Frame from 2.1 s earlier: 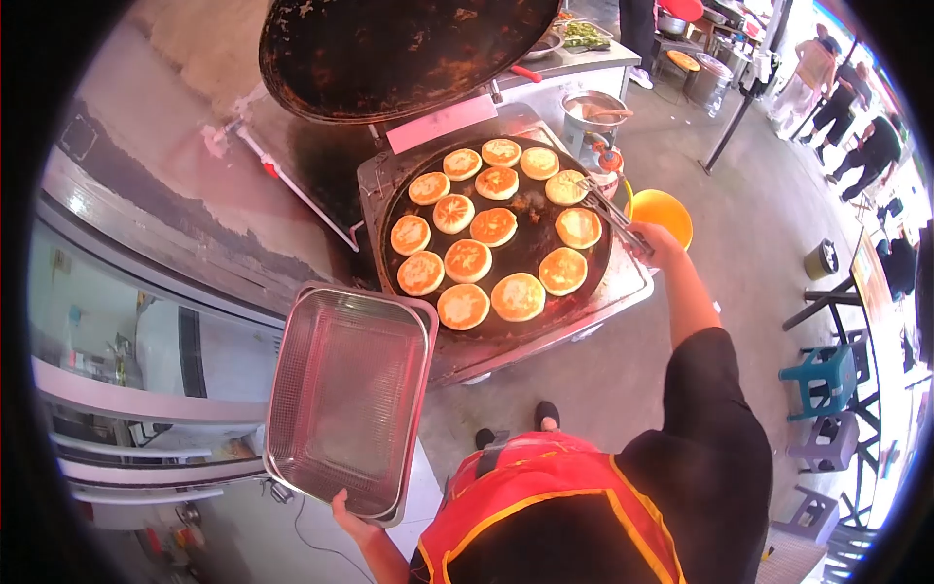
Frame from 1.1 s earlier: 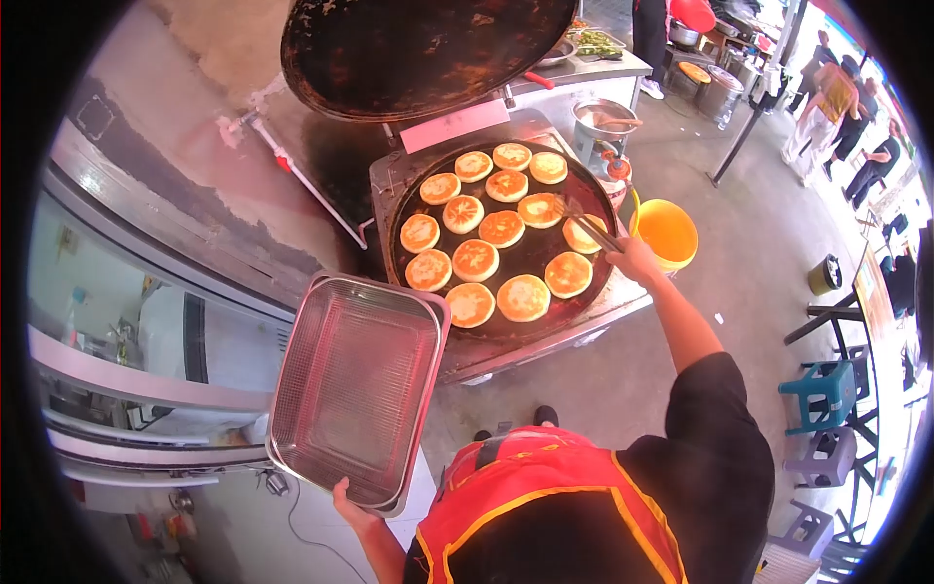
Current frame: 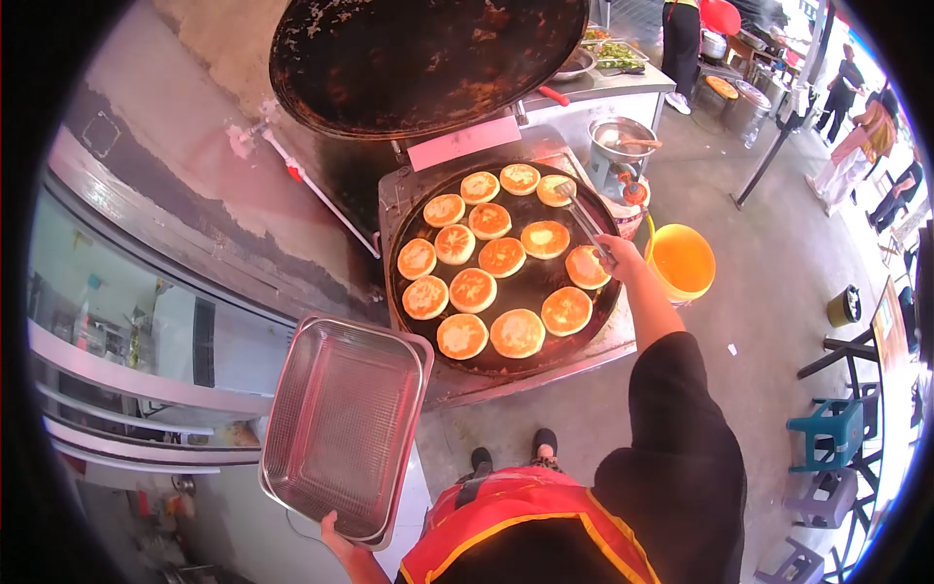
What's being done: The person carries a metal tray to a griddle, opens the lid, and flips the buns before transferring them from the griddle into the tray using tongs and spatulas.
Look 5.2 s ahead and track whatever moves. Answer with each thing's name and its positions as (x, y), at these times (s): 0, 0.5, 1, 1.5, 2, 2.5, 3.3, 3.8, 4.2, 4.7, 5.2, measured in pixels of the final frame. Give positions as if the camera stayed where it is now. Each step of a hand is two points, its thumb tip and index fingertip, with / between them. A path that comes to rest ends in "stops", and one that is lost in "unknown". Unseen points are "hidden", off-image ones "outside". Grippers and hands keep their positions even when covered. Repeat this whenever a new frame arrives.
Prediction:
perforated metal tray: (346, 428) (352, 428) (356, 435) (357, 430) (350, 435) (347, 439) (347, 443) (350, 435) (348, 440) (350, 435) (372, 422)
metal tongs: (587, 225) (600, 235) (622, 255) (615, 334) (624, 299) (626, 314) (627, 350) (583, 354) (570, 327) (595, 357) (596, 339)
golden pan-fried bun: (588, 266) (588, 266) (588, 266) (585, 266) (593, 239) (583, 247) stops
golden pan-fried bun: (566, 310) (566, 310) (566, 310) (566, 310) (566, 310) (566, 310) (566, 310) (550, 284) (549, 272) (561, 300) (571, 282)
left hand: (331, 513)/(337, 495) (338, 513)/(341, 494) (342, 519)/(345, 499) (334, 508)/(343, 490) (337, 516)/(344, 500) (337, 517)/(343, 502) (334, 519)/(339, 502) (333, 512)/(339, 495) (329, 517)/(337, 498) (329, 510)/(335, 494) (338, 497)/(346, 478)
right hand: (598, 237)/(597, 242) (628, 262)/(626, 241) (636, 283)/(637, 281) (627, 351)/(628, 358) (648, 340)/(651, 311) (647, 349)/(654, 338) (653, 376)/(656, 383) (600, 384)/(601, 390) (589, 370)/(591, 367) (638, 394)/(634, 367) (617, 379)/(617, 379)

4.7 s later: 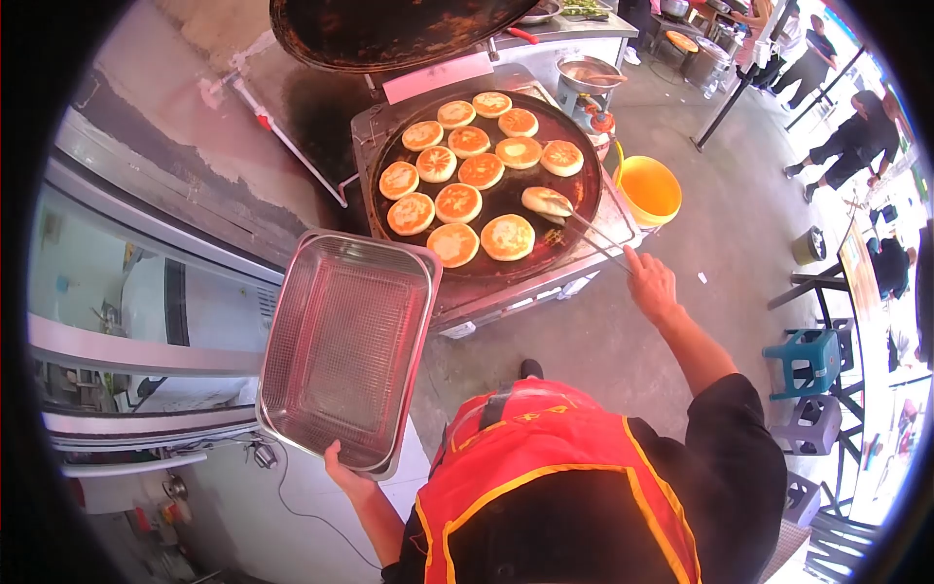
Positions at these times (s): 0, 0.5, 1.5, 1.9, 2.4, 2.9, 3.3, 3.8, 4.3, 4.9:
perforated metal tray: (349, 352) (372, 333) (387, 366) (386, 365) (389, 363) (394, 360) (396, 359) (400, 360) (400, 360) (390, 362)
metal tongs: (591, 242) (588, 229) (461, 307) (448, 290) (456, 327) (575, 259) (581, 222) (619, 215) (504, 231) (488, 312)
golden pan-fried bun: (547, 203) (553, 189) (411, 291) (411, 286) (404, 283) (403, 283) (400, 287) (400, 289) (402, 287) (407, 284)
golden pan-fried bun: (508, 237) (508, 237) (508, 237) (508, 237) (508, 237) (508, 236) (532, 194) stops
golden pan-fried bun: (458, 203) (458, 203) (458, 203) (458, 203) (458, 203) (458, 203) (458, 203) (458, 203) (456, 202) (448, 291)
left hand: (335, 444)/(338, 427) (343, 425)/(347, 405) (359, 434)/(366, 422) (359, 432)/(366, 423) (360, 430)/(367, 421) (362, 431)/(368, 420) (365, 433)/(370, 421) (371, 436)/(375, 424) (370, 435)/(375, 425) (362, 430)/(367, 420)
right hand: (636, 275)/(630, 248) (613, 265)/(613, 267) (520, 335)/(511, 324) (503, 316)/(494, 294) (509, 354)/(504, 336) (617, 279)/(618, 284) (618, 265)/(616, 246) (655, 255)/(651, 234) (531, 254)/(532, 257) (549, 347)/(540, 336)

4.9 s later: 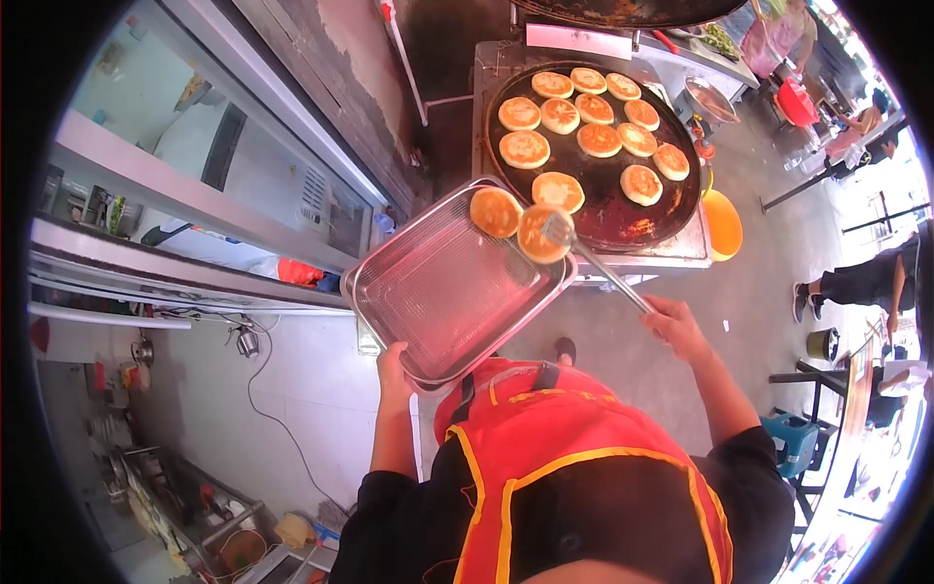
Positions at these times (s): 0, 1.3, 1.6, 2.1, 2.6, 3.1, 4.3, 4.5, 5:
metal tongs: (598, 264) (600, 163) (576, 227) (538, 232) (593, 244) (534, 275) (631, 226) (613, 236) (634, 225)
golden pan-fried bun: (558, 191) (558, 191) (558, 191) (558, 191) (558, 191) (558, 191) (558, 191) (557, 191) (608, 177)
golden pan-fried bun: (559, 115) (568, 119) (522, 182) (479, 217) (487, 234) (485, 236) (482, 220) stops
golden pan-fried bun: (546, 234) (537, 251) (540, 247) (542, 248) (543, 245) (542, 244) (540, 248) stops
right hand: (646, 317)/(636, 305) (614, 203)/(611, 205) (619, 275)/(608, 266) (615, 262)/(591, 232) (639, 268)/(624, 238) (577, 316)/(571, 312) (665, 272)/(660, 274) (647, 265)/(642, 269) (672, 270)/(673, 239)

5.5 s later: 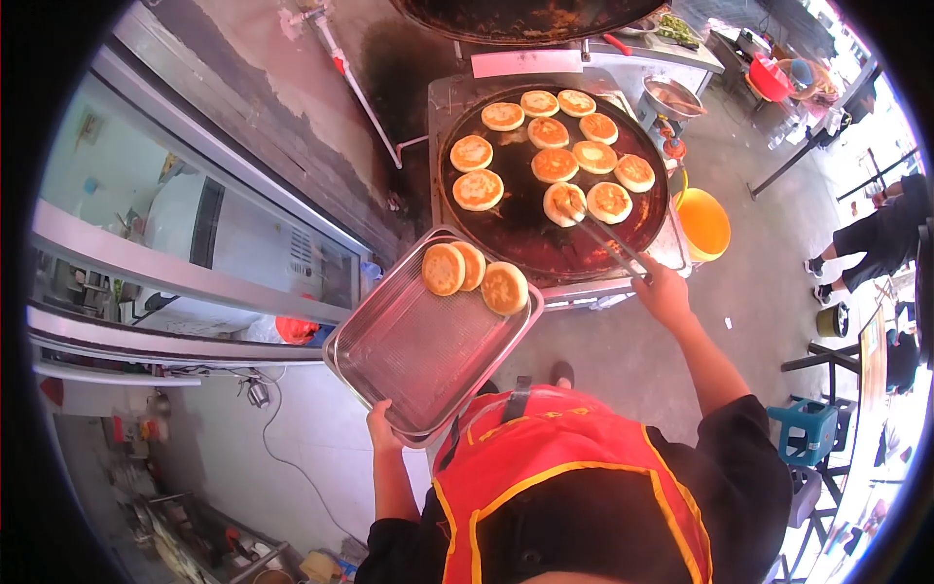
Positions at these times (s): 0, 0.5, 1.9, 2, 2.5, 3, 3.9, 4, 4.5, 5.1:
metal tongs: (606, 237) (586, 188) (599, 203) (626, 192) (660, 187) (658, 192) (544, 163) (538, 171) (547, 126) (593, 168)
golden pan-fried bun: (477, 190) (477, 190) (577, 159) (603, 153) stops
golden pan-fried bun: (547, 133) (547, 133) (547, 133) (547, 133) (547, 133) (547, 133) (547, 133) (547, 133) (527, 127) (504, 167)
golden pan-fried bun: (555, 165) (522, 162) (516, 163) (516, 163) (516, 163) (516, 163) (516, 163) (507, 173) (486, 204) (486, 204)
right hand: (637, 277)/(641, 255) (606, 219)/(613, 209) (615, 245)/(614, 242) (638, 230)/(643, 215) (671, 225)/(671, 200) (669, 223)/(671, 210) (563, 193)/(571, 190) (565, 205)/(573, 202) (560, 148)/(569, 150) (602, 195)/(608, 193)

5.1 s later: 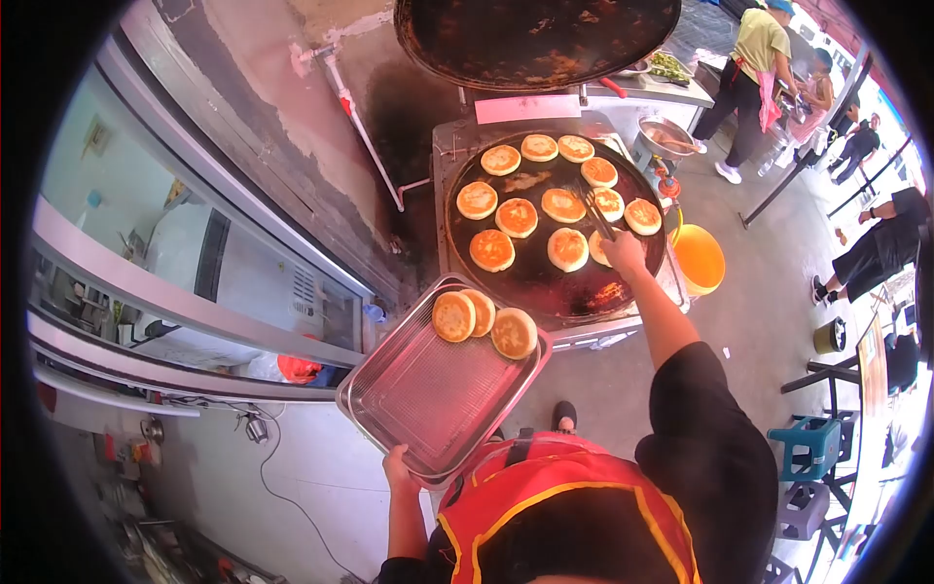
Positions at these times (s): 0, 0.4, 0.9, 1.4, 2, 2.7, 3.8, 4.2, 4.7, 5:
metal tongs: (595, 215) (598, 229) (622, 261) (587, 231) (596, 235) (645, 263) (629, 188) (630, 179) (621, 166) (603, 196)
golden pan-fried bun: (575, 147) (575, 147) (575, 147) (575, 147) (575, 147) (575, 147) (575, 147) (575, 147) (592, 143) (589, 169)
golden pan-fried bun: (598, 172) (598, 172) (598, 172) (598, 172) (598, 172) (598, 172) (603, 172) (621, 177) stops
golden pan-fried bun: (563, 204) (548, 208) (552, 216) (552, 216) (552, 228) (540, 241) stops
right hand: (605, 241)/(610, 238) (612, 255)/(618, 253) (641, 302)/(644, 288) (601, 266)/(606, 258) (613, 269)/(618, 261) (666, 302)/(670, 279) (647, 208)/(649, 202) (646, 198)/(648, 202) (641, 197)/(639, 187) (642, 224)/(636, 199)

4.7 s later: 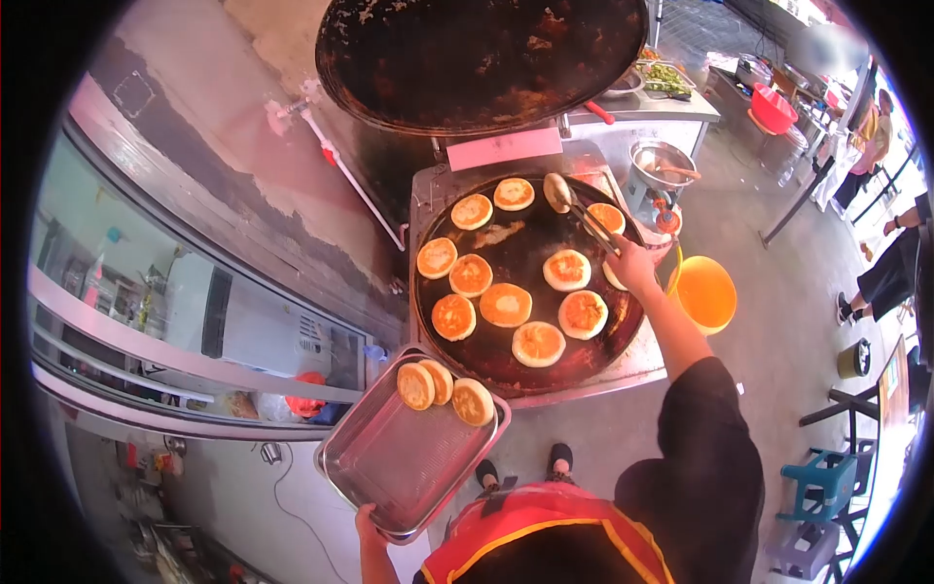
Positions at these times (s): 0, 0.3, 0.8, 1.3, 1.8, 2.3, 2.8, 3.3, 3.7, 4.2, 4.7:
metal tongs: (588, 220) (561, 261) (574, 246) (584, 263) (490, 258) (516, 262) (538, 306) (471, 284) (461, 252) (484, 257) (524, 309)
golden pan-fried bun: (471, 212) (471, 212) (471, 212) (471, 212) (471, 212) (498, 213) (518, 250) stops
golden pan-fried bun: (558, 193) (544, 231) (535, 246) (556, 223) stops
golden pan-fried bun: (436, 258) (436, 258) (436, 258) (436, 258) (436, 258) (436, 258) (436, 258) (436, 258) (429, 260) (452, 236) (450, 249)
right hand: (611, 256)/(610, 242) (607, 291)/(601, 262) (600, 270)/(601, 255) (609, 287)/(608, 264) (501, 280)/(504, 290) (527, 298)/(537, 287) (569, 337)/(573, 316) (495, 314)/(502, 314) (486, 258)/(493, 260) (508, 287)/(513, 278) (545, 350)/(548, 350)

